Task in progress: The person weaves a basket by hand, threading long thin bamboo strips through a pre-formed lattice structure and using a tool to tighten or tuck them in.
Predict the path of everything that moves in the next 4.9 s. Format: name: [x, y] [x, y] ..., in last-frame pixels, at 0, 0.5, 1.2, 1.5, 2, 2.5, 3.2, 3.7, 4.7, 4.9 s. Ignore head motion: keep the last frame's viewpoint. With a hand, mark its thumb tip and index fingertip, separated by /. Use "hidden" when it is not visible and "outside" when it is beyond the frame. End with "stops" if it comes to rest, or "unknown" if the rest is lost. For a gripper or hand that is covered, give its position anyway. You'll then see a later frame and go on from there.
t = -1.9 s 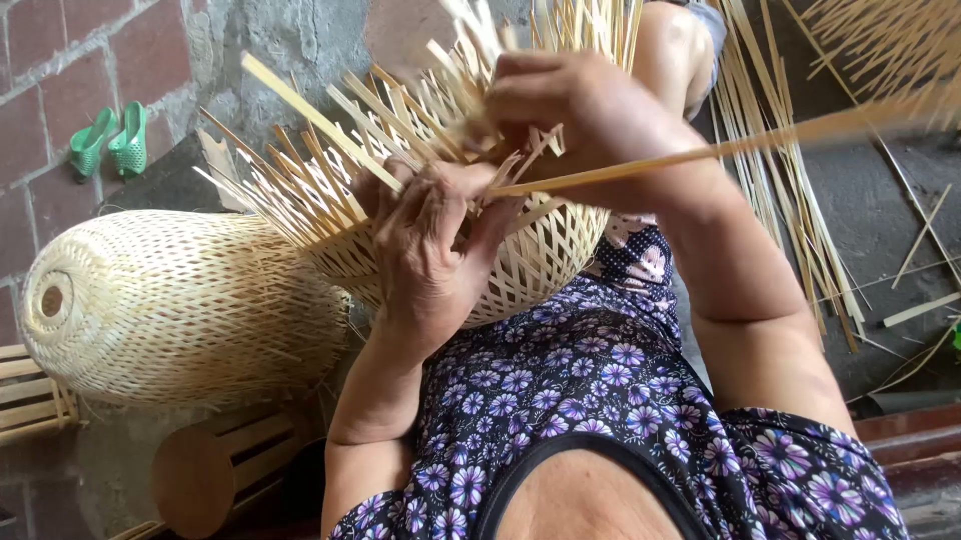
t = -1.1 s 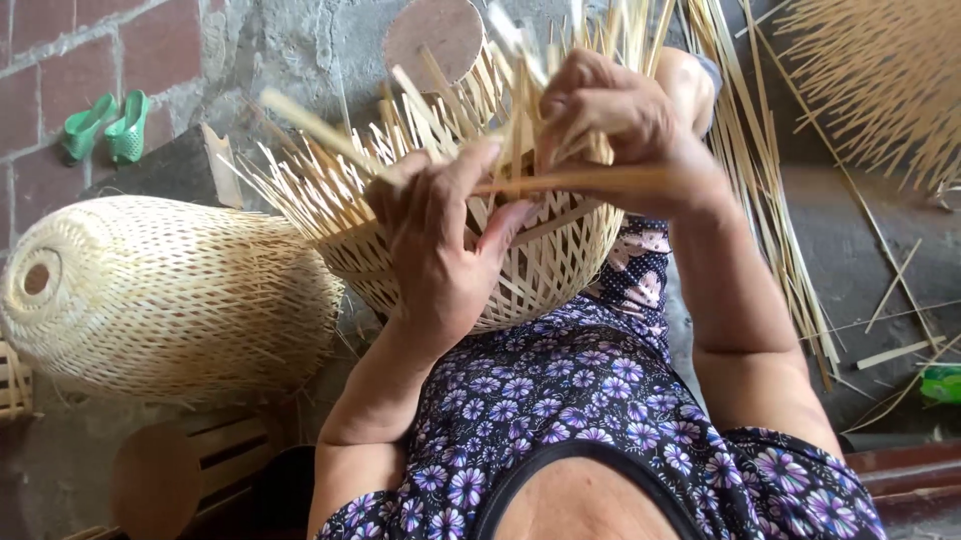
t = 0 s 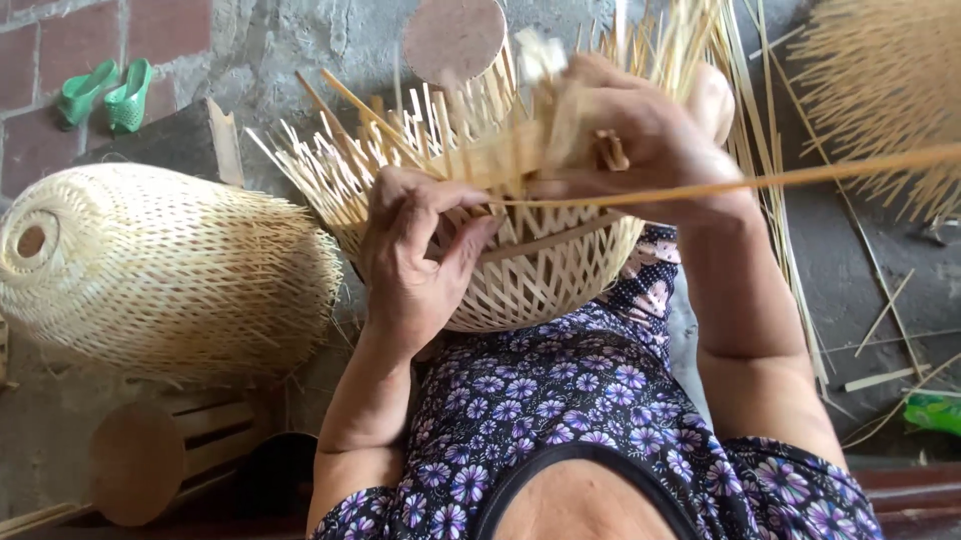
unfinished woven bamboo basket: [495, 218] [490, 217] [485, 219] [497, 214] [515, 204] [513, 200] [509, 201] stops
long thin bamboo weaving strip: [721, 185] [719, 185] [686, 263] [585, 235] [653, 111] [641, 129] [614, 144] [611, 155] [623, 155] [614, 152]
left hand: [501, 211]/[476, 194] [505, 209]/[479, 194] [517, 218]/[479, 209] [497, 187]/[478, 191] [504, 186]/[483, 178] [500, 185]/[481, 175] [454, 194]/[450, 175] [546, 386]/[496, 274] [536, 480]/[554, 457] [502, 536]/[550, 529]
right hand: [531, 195]/[566, 173] [509, 208]/[554, 165] [517, 210]/[539, 190] [505, 198]/[527, 168] [710, 100]/[740, 59] [647, 155]/[684, 127] [631, 144]/[665, 148] [637, 147]/[668, 148] [644, 149]/[681, 144] [638, 148]/[673, 140]

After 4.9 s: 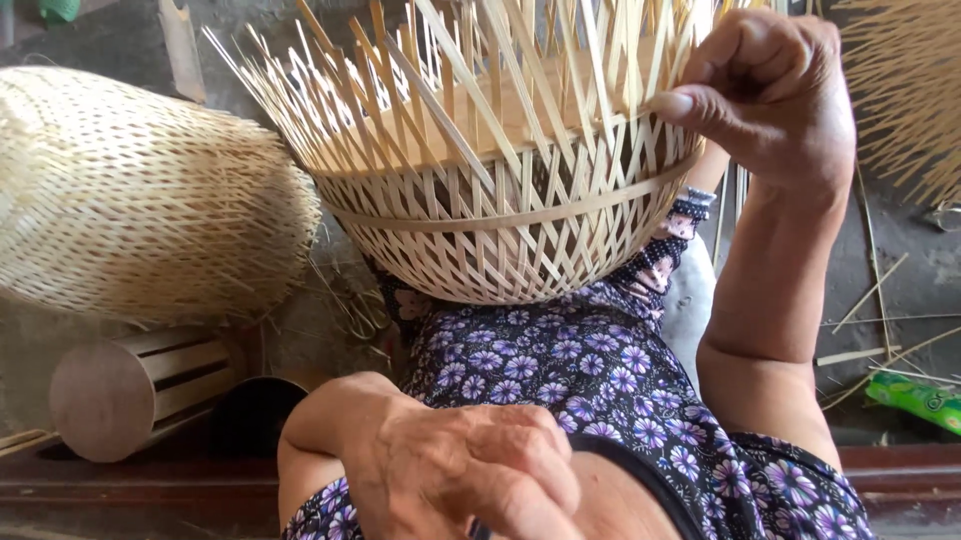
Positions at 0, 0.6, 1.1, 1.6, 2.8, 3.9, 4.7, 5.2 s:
unfinished woven bamboo basket: [503, 168] [495, 169] [497, 171] [493, 161] [494, 158] [510, 169] [500, 180] [492, 194]
long thin bamboo weaving strip: [638, 114] [642, 106] [644, 115] [643, 107] [637, 106] [630, 117] [610, 120] [710, 64]
left hand: outside [499, 397]/[471, 279] [437, 253]/[426, 237] [448, 126]/[407, 96] [513, 98]/[457, 17] [571, 107]/[553, 101] [579, 87]/outside [665, 191]/[702, 94]
right hand: [670, 111]/[709, 104] [669, 105]/[707, 98] [670, 108]/[703, 105] [669, 98]/[699, 105] [662, 103]/[693, 107] [663, 115]/[687, 113] [639, 119]/[678, 123] [621, 134]/[657, 120]

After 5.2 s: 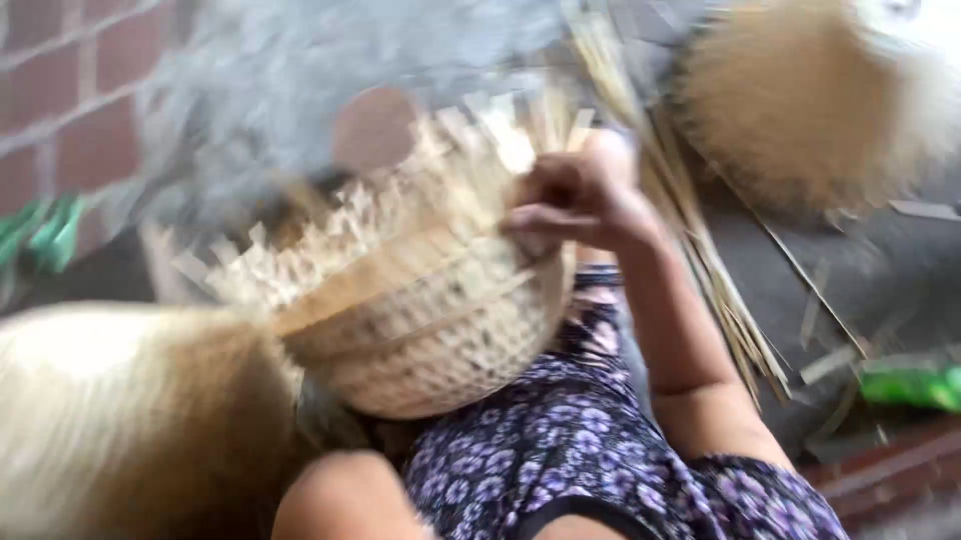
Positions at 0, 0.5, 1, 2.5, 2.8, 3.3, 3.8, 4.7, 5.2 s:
unfinished woven bamboo basket: [420, 285] [444, 252] [451, 247] [429, 265] [431, 258] [425, 274] [430, 262] [416, 272] [408, 274]
long thin bamboo weaving strip: [552, 167] [614, 113] [621, 106] [620, 139] [639, 138] [626, 207] [581, 192] [577, 241] [647, 330]
left hand: [521, 257]/[498, 197] [599, 181]/[609, 125] [609, 242]/[612, 217] [404, 309]/[350, 277] [329, 341]/[277, 299] [298, 288]/[314, 277] [391, 325]/[373, 321] [408, 283]/[374, 250] [418, 289]/[392, 279]
right hand: [507, 223]/[532, 208] [523, 209]/[548, 203] [534, 203]/[556, 197] [571, 227]/[566, 128] [572, 221]/[574, 142] [528, 288]/[545, 207] [525, 266]/[545, 184] [472, 256]/[464, 243] [421, 293]/[404, 255]

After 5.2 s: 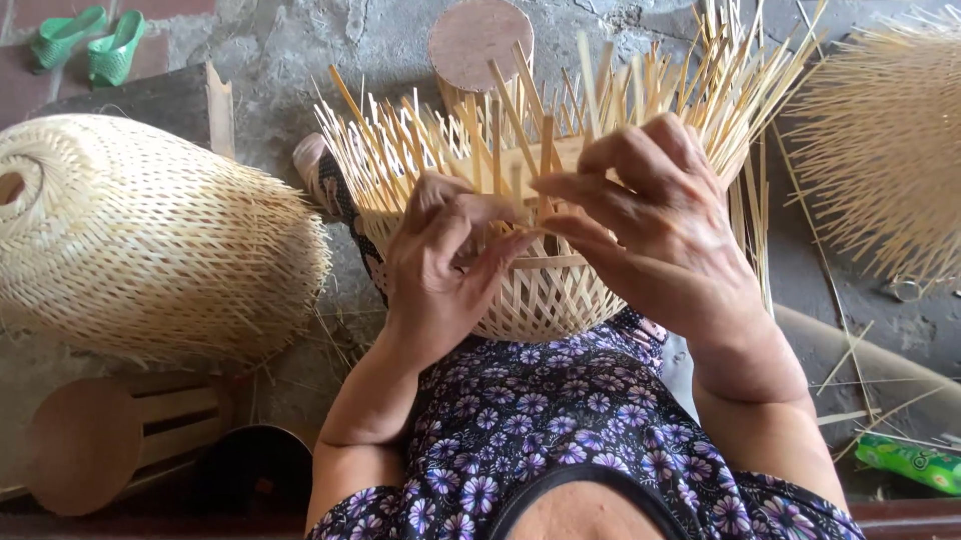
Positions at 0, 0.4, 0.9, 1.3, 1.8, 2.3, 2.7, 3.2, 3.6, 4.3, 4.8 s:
unfinished woven bamboo basket: [533, 213] [532, 218] [530, 215] [535, 216] [532, 215] [524, 209] [529, 201] [545, 208] [535, 210] [542, 204] [545, 196]
long thin bamboo weaving strip: [796, 333] [738, 307] [745, 199] [755, 242] [739, 288] [744, 337] [672, 398] [656, 403] [643, 401] [686, 333] [755, 217]
left hand: [530, 232]/[507, 214] [535, 236]/[517, 218] [539, 235]/[522, 182] [537, 225]/[509, 199] [542, 228]/[519, 222] [529, 223]/[537, 207] [553, 232]/[544, 219] [554, 239]/[549, 221] [551, 239]/[550, 225] [565, 232]/[550, 219] [591, 212]/[563, 171]
right hand: [548, 237]/[547, 191] [524, 239]/[531, 190] [561, 198]/[588, 179] [547, 259]/[552, 198] [577, 202]/[579, 204] [552, 181]/[561, 156] [578, 160]/[603, 153] [606, 185]/[627, 171] [548, 206]/[559, 170] [603, 191]/[609, 190] [672, 220]/[654, 193]

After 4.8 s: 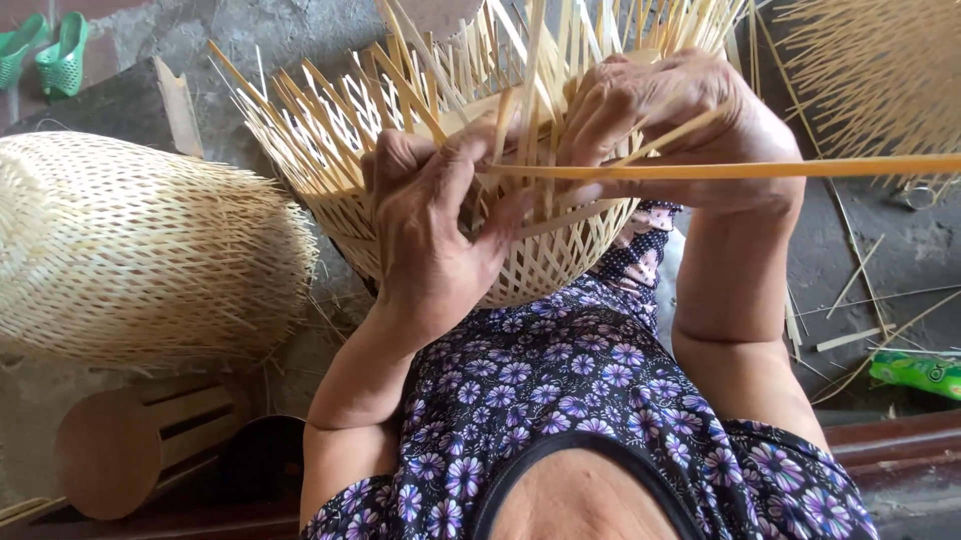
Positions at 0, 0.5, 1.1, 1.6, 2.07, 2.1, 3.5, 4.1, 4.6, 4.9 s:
unfinished woven bamboo basket: [480, 180] [481, 179] [498, 182] [494, 187] [482, 184] [482, 184] [478, 182] [490, 192] [478, 196] [477, 199]
long thin bamboo weaving strip: [721, 171] [716, 276] [747, 277] [742, 303] [730, 181] [730, 190] [739, 214] [751, 200] [708, 180] [705, 186]
left hand: [544, 186]/[502, 147] [527, 186]/[516, 176] [553, 200]/[538, 170] [563, 217]/[515, 157] [548, 197]/[512, 158] [548, 196]/[513, 159] [553, 198]/[517, 152] [549, 216]/[501, 176] [537, 229]/[448, 144] [484, 216]/[444, 181]
right hand: [612, 194]/[587, 167] [541, 149]/[554, 138] [611, 167]/[630, 81] [618, 193]/[610, 163] [635, 243]/[615, 220] [638, 238]/[614, 218] [584, 156]/[594, 140] [538, 191]/[537, 162] [508, 189]/[540, 155] [504, 194]/[508, 150]

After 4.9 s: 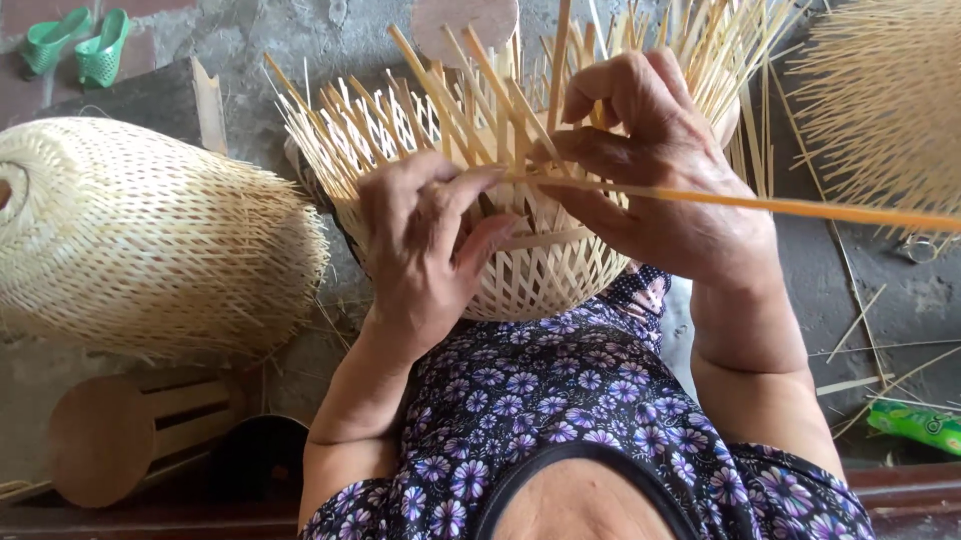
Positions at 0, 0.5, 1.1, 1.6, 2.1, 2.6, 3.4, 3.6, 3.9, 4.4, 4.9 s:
long thin bamboo weaving strip: [728, 201] [737, 242] [732, 268] [720, 261] [725, 126] [588, 145] [587, 156] [590, 160] [583, 158] [583, 165] [576, 160]
left hand: [512, 217]/[479, 179] [527, 217]/[489, 186] [520, 220]/[484, 196] [510, 188]/[484, 184] [500, 187]/[483, 180] [435, 179]/[426, 175] [459, 139]/[416, 85] [461, 163]/[448, 165] [481, 141]/[438, 95] [511, 160]/[488, 157] [512, 150]/[477, 111]
right hand: [540, 193]/[548, 152] [519, 186]/[560, 167] [491, 194]/[523, 165] [533, 190]/[562, 188] [604, 152]/[649, 137] [603, 141]/[643, 144] [607, 152]/[639, 153] [611, 152]/[643, 154] [606, 151]/[643, 155] [605, 157]/[635, 155] [599, 155]/[630, 152]

